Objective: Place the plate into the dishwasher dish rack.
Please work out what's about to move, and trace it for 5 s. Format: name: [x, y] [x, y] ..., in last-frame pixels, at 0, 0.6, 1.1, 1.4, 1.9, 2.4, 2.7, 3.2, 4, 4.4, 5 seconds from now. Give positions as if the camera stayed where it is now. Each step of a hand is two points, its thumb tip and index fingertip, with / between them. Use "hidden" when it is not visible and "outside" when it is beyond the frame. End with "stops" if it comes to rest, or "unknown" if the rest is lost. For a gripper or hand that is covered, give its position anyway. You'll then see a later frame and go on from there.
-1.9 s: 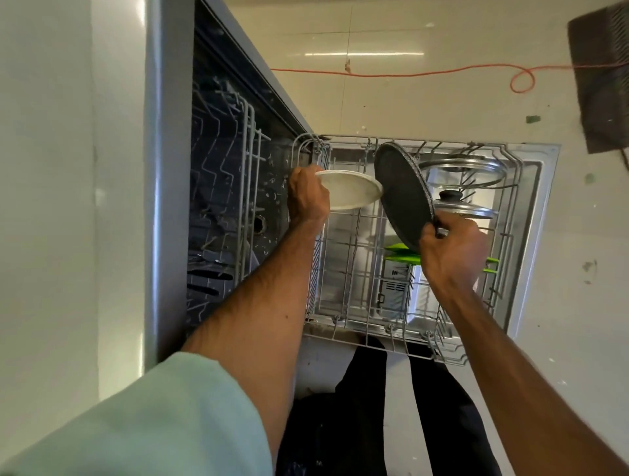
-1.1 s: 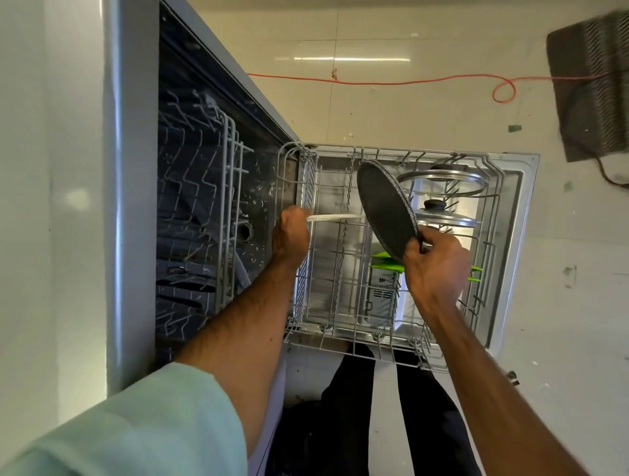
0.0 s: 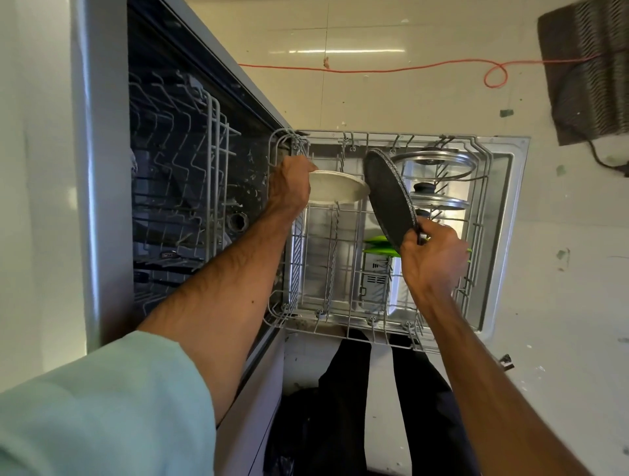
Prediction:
small white plate: [331, 186] [326, 190] [323, 194] [322, 202] [319, 204] [320, 203] [320, 204] [320, 204] [318, 196] [308, 195] [308, 195]
dark charcoal speckled plate: [390, 199] [389, 200] [383, 197] [370, 173] [338, 160] [323, 169] [317, 177] [317, 179] [314, 177] [313, 172] [313, 172]
left hand: [304, 173]/[308, 162] [303, 174]/[306, 169] [302, 180]/[301, 182] [293, 219]/[296, 187] [299, 238]/[298, 194] [297, 236]/[295, 193] [299, 236]/[296, 193] [298, 237]/[295, 192] [304, 239]/[278, 188] [314, 259]/[303, 219] outside
right hand: [418, 230]/[418, 214] [420, 228]/[419, 213] [418, 217]/[415, 207] [408, 186]/[402, 175] [375, 160]/[364, 156] [353, 157]/[344, 147] [338, 171]/[331, 165] [339, 168]/[334, 173] [366, 214]/[358, 193] [362, 261]/[354, 247] outside

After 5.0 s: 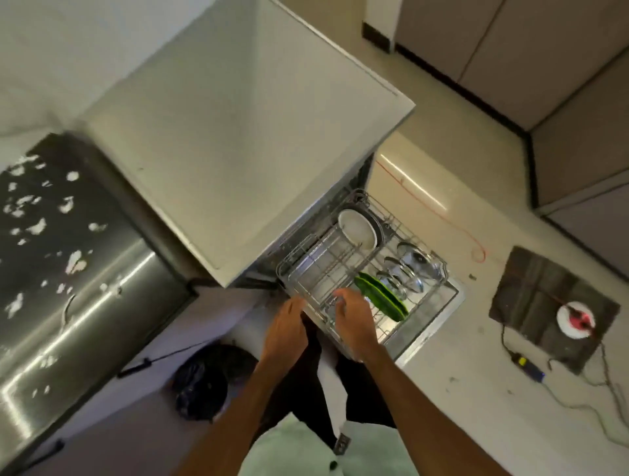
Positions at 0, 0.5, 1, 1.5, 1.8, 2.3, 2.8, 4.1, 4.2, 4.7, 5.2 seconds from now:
left hand: [298, 323]/[303, 305] [145, 437]/[151, 422] outside outside outside outside outside outside outside outside outside
right hand: [341, 304]/[333, 296] [171, 391]/[166, 390] outside outside outside outside outside outside outside outside outside

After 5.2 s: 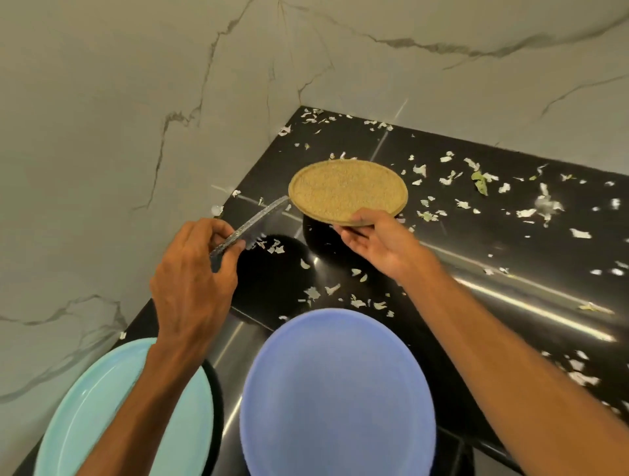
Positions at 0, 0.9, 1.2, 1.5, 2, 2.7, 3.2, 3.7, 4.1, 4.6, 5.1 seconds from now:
gray speckled plate: [246, 228] hidden hidden hidden hidden hidden hidden hidden outside outside outside
mustard yellow speckled plate: [348, 191] outside hidden hidden hidden hidden hidden hidden outside outside outside
right hand: [349, 222]/[352, 210] outside unknown

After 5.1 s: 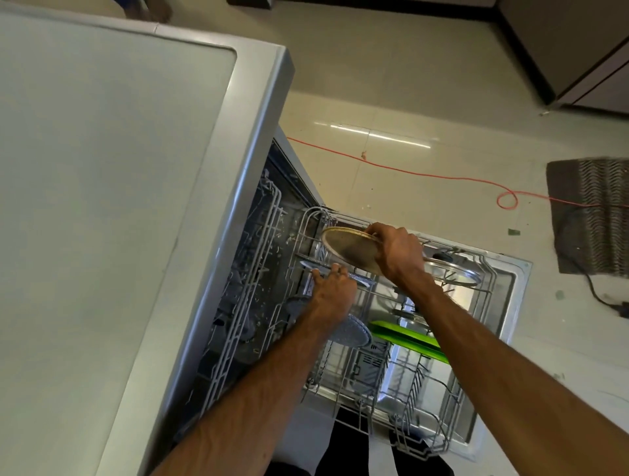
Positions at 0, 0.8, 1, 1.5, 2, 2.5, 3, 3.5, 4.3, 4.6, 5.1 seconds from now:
small white plate: [326, 271] [321, 271] [316, 269] [334, 275] [353, 281] [349, 276] [347, 278] [353, 281] [353, 278] [351, 279] [315, 267]
gray speckled plate: [339, 327] [346, 326] [349, 320] [365, 313] [421, 317] [408, 254] [369, 241] [362, 241] [344, 247] [332, 245] [339, 245]
mustard yellow speckled plate: [356, 249] [332, 252] [337, 251] [346, 252] [354, 258] [339, 265] [337, 265] [331, 264] stops
left hand: [340, 306]/[343, 281] [344, 307]/[346, 290] [349, 304]/[349, 288] [353, 295]/[353, 278] [339, 278]/[347, 236] [330, 285]/[342, 256] [332, 288]/[339, 250] [338, 293]/[341, 255] [343, 291]/[341, 258] [349, 289]/[343, 252] [342, 292]/[341, 260]
right hand: [375, 251]/[366, 232] [352, 252]/[346, 235] [375, 264]/[366, 261] [385, 301]/[378, 302] [459, 300]/[445, 295] [421, 275]/[415, 237] [397, 226]/[400, 235] [387, 233]/[388, 237] [359, 240]/[368, 242] [341, 243]/[353, 244] [355, 242]/[361, 244]

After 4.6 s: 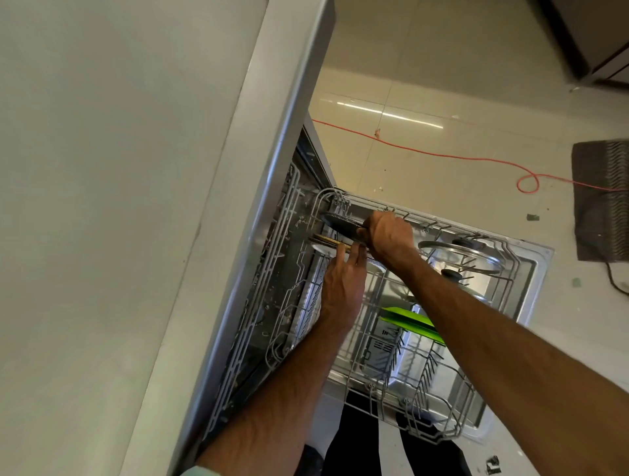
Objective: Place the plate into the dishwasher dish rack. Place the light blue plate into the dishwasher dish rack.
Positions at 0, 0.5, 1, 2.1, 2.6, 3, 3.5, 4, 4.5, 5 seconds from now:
small white plate: [368, 265] [329, 252] [332, 253] [346, 251] stops
gray speckled plate: [349, 229] [357, 229] [360, 230] [355, 226] [357, 217] stops
mustard yellow speckled plate: [347, 247] [348, 249] [349, 249] [352, 233] stops
left hand: [367, 275]/[361, 237] [360, 279]/[359, 245] [358, 280]/[358, 245] [354, 286]/[354, 244] [367, 398]/[355, 353] outside unknown
right hand: [360, 227]/[372, 228] [375, 226]/[380, 229] [377, 227]/[384, 227] [395, 247]/[392, 216] [400, 365]/[391, 349] outside outside unknown

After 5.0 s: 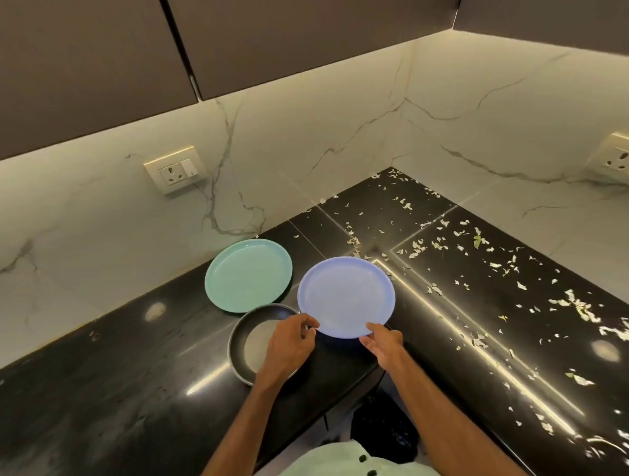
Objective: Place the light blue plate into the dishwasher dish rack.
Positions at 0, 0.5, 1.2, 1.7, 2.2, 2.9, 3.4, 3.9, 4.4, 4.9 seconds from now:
large lavender-blue plate: [346, 296] [337, 262] [333, 273] [347, 269] [424, 314] outside outside outside outside outside
large light turquoise plate: [249, 275] [249, 275] [247, 271] [282, 258] [355, 284] outside outside outside outside outside
left hand: [310, 329]/[318, 325] [249, 299]/[247, 297] [235, 303]/[233, 304] [270, 276]/[273, 278] [345, 301]/[347, 308] outside outside outside outside outside
right hand: [363, 325]/[370, 330] [345, 273]/[350, 274] [334, 279]/[343, 279] [344, 287]/[355, 280] [429, 352]/[441, 342] outside unknown

